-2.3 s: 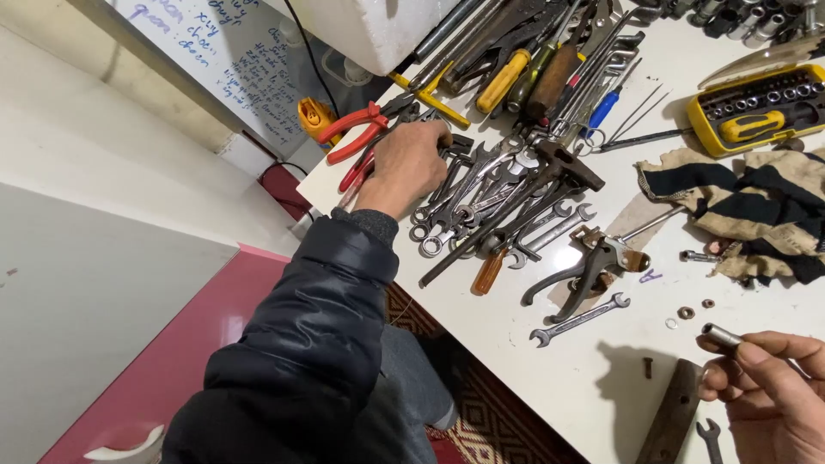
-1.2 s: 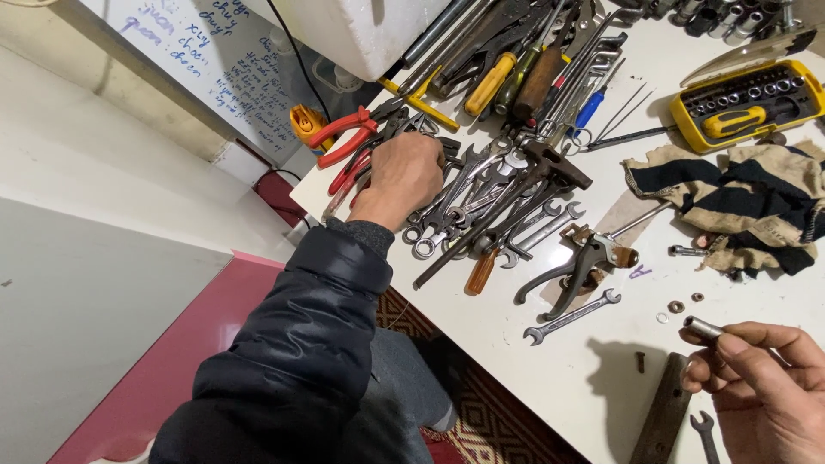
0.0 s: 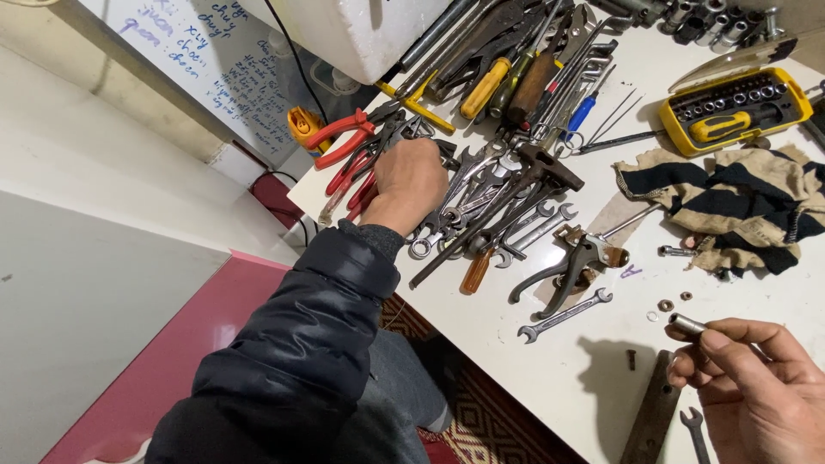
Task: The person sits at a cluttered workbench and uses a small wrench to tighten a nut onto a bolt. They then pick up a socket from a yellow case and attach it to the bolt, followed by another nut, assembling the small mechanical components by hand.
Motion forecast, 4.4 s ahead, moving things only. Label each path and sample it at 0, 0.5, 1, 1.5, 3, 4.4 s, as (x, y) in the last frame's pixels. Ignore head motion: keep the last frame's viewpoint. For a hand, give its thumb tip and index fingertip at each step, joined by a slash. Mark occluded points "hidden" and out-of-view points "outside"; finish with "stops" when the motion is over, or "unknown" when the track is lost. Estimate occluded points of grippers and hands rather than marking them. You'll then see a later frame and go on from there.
dark L-shaped hex key: hidden (452, 179) (641, 347) (645, 357) (631, 368) (678, 422)
silver socket sleeve with bolt end: (688, 326) (689, 330) (725, 338) (733, 341) (705, 338) (781, 381)
small dark open-end wrench: (697, 438) (697, 438) (697, 438) (697, 438) (697, 438) outside
left hand: (433, 176)/(428, 177) (455, 158)/(464, 137) (665, 342)/(685, 308) (668, 351)/(696, 322) (685, 325)/(695, 337) (779, 358)/(773, 389)
right hand: (711, 332)/(711, 333) (713, 344)/(714, 338) (753, 352)/(758, 347) (755, 366)/(761, 345) (724, 377)/(750, 326) outside

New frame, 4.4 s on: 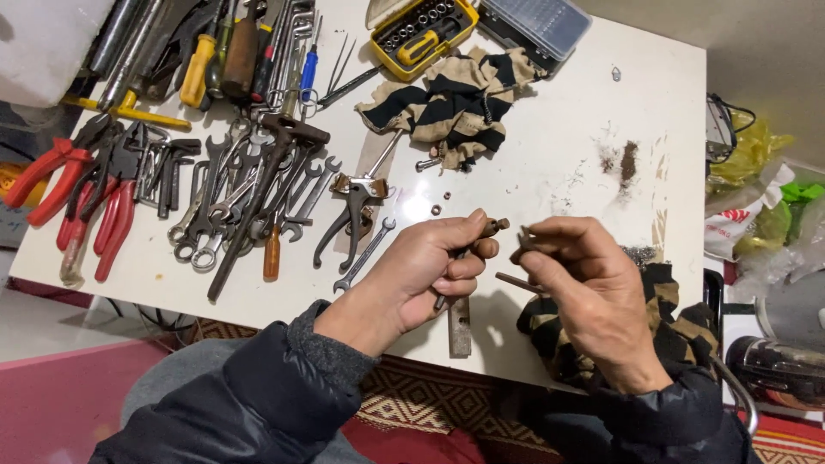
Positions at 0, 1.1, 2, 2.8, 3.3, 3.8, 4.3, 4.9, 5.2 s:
silver socket sleeve with bolt end: (490, 227) (514, 231) (516, 219) (530, 201) (543, 198) (556, 196) (546, 191) (534, 186) (502, 151)
small dark open-end wrench: (526, 242) (534, 247) (521, 278) (551, 218) (530, 237) (538, 226) (548, 213) (557, 204) (526, 204)
left hand: (482, 211)/(489, 235) (507, 217)/(511, 235) (512, 211)/(510, 214) (519, 186)/(525, 198) (516, 179)/(517, 183) (545, 182)/(554, 195) (515, 164)/(516, 171) (524, 161)/(538, 171) (493, 137)/(497, 145)
right hand: (525, 259)/(530, 231) (527, 252)/(525, 234) (490, 365)/(493, 330) (569, 202)/(547, 204) (520, 305)/(536, 256) (555, 203)/(545, 195) (557, 296)/(562, 243) (589, 185)/(553, 196) (522, 264)/(528, 219)

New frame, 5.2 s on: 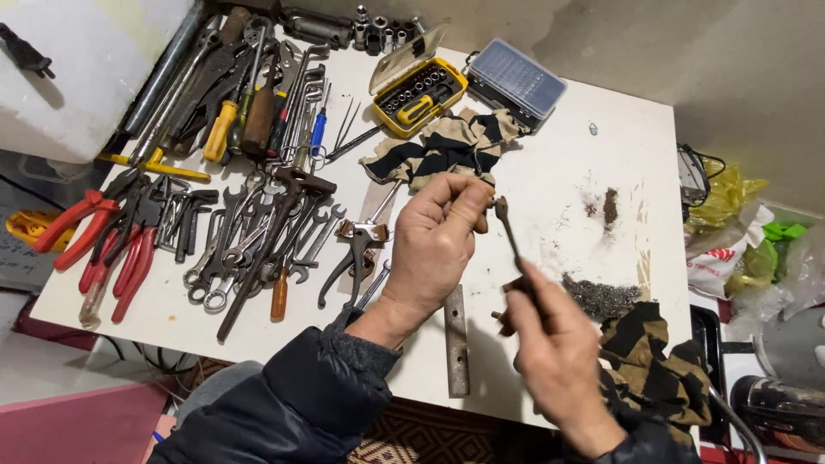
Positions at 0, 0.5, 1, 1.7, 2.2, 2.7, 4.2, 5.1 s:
silver socket sleeve with bolt end: (491, 202) hidden hidden (543, 241) hidden hidden hidden hidden
small dark open-end wrench: (514, 247) (499, 265) (604, 254) (539, 259) (512, 272) (615, 251) (583, 254) (544, 247)
left hand: (482, 190)/(486, 197) (482, 188)/(486, 192) (540, 278)/(549, 286) (537, 219)/(549, 235) (514, 198)/(516, 210) (552, 268)/(557, 276) (535, 235)/(531, 245) (551, 221)/(554, 231)
right hand: (514, 302)/(518, 260) (472, 352)/(486, 304) (718, 162)/(674, 188) (561, 231)/(526, 251) (477, 353)/(508, 309) (719, 179)/(680, 185) (611, 272)/(610, 228) (508, 267)/(513, 275)

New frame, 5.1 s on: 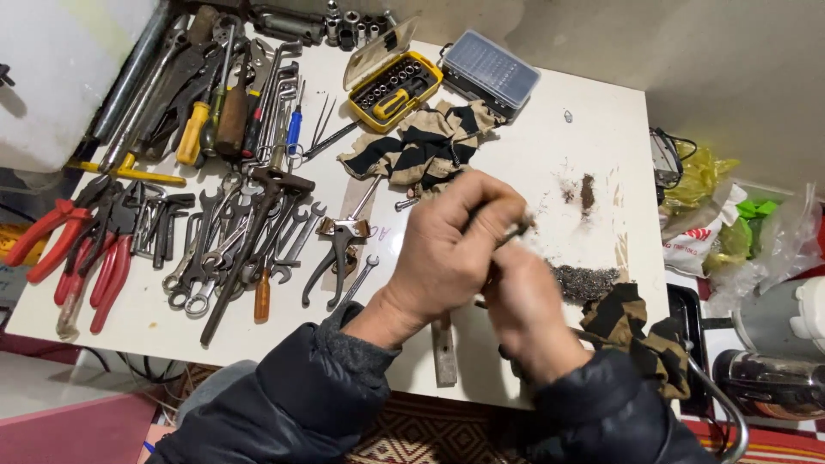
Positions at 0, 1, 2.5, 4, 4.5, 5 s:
small dark open-end wrench: (516, 232) (571, 220) (572, 216) (501, 237) (501, 238) (534, 287)
left hand: (513, 205)/(518, 214) (528, 248)/(528, 259) (526, 247)/(528, 260) (487, 172)/(492, 183) (476, 161)/(480, 171) (486, 167)/(487, 182)
right hand: (482, 254)/(488, 261) (648, 121)/(624, 124) (630, 134)/(620, 133) (478, 319)/(503, 260) (485, 315)/(499, 269) (569, 205)/(554, 217)

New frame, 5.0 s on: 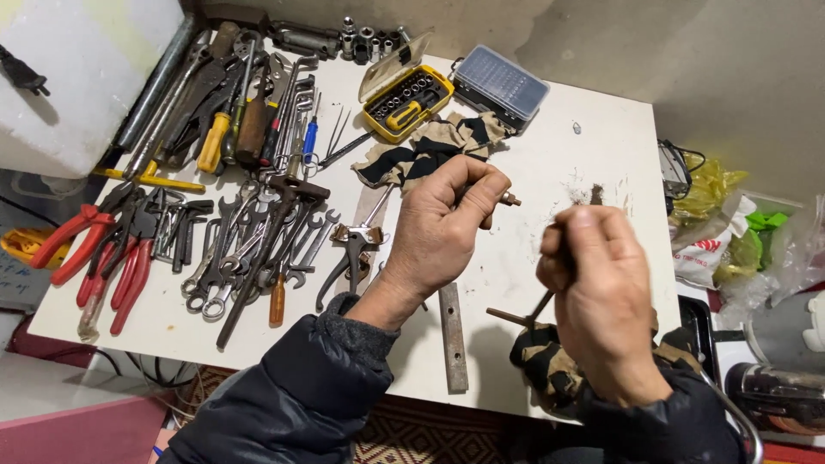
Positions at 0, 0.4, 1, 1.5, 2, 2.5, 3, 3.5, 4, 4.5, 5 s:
silver socket sleeve with bolt end: (507, 198) (514, 208) (525, 220) (524, 223) (518, 234) (513, 243) (508, 252) (516, 252) (519, 253) (526, 255) (521, 250)
small dark open-end wrench: (547, 296) (539, 304) (544, 307) hidden hidden hidden hidden hidden hidden hidden (557, 315)
left hand: (499, 178)/(500, 193) (523, 202)/(528, 213) (513, 203)/(521, 207) (516, 211)/(520, 222) (485, 269)/(478, 272) (469, 262)/(465, 265) (501, 236)/(504, 244) (509, 236)/(516, 243) (515, 236)/(512, 247) (526, 244)/(517, 253) (517, 238)/(512, 246)
right hand: (581, 216)/(566, 228) (530, 226)/(521, 214) (535, 229)/(529, 226) (524, 236)/(524, 207) (544, 242)/(545, 219) (568, 244)/(563, 231) (522, 281)/(518, 251) (528, 266)/(522, 258) (532, 263)/(525, 263) (534, 263)/(524, 262) (560, 270)/(547, 245)

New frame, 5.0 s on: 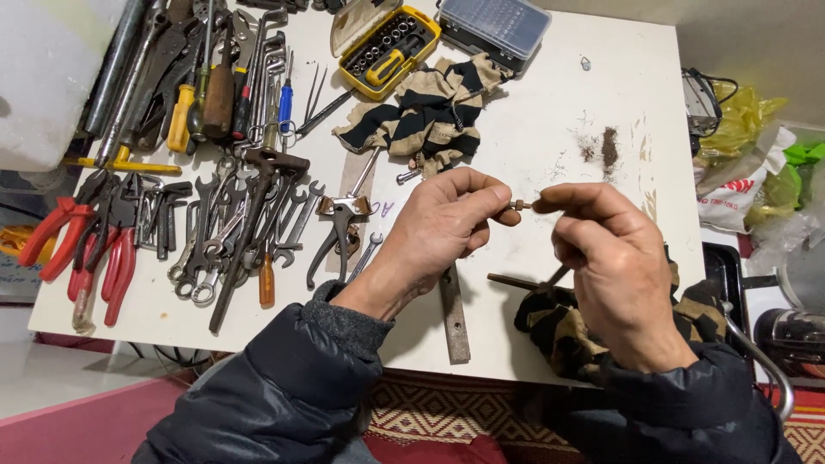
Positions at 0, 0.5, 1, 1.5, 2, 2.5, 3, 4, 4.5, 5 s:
dark L-shaped hex key: hidden hidden hidden hidden (447, 256) (452, 263) (453, 270) (459, 271) (462, 276) (469, 293)
silver socket sleeve with bolt end: (514, 205) (508, 201) (506, 197) (504, 190) (497, 179) (500, 185) (505, 194) (508, 196) (518, 207) (535, 228)
small dark open-end wrench: (558, 276) (542, 261) (544, 274) (557, 268) (533, 211) (531, 217) (533, 218) (529, 220) (569, 225) (596, 222)
left hand: (508, 192)/(504, 201) (499, 188)/(506, 194) (498, 183)/(508, 190) (495, 177)/(506, 184) (483, 169)/(497, 171) (489, 176)/(507, 176) (499, 185)/(513, 190) (503, 183)/(508, 195) (513, 189)/(517, 200) (533, 205)/(533, 213)
right hand: (561, 225)/(544, 198) (563, 226)/(541, 211) (571, 277)/(582, 294) (602, 276)/(592, 282) (559, 246)/(543, 220) (539, 249)/(539, 217) (544, 242)/(543, 212) (534, 245)/(531, 218) (545, 238)/(543, 226) (550, 226)/(544, 222)

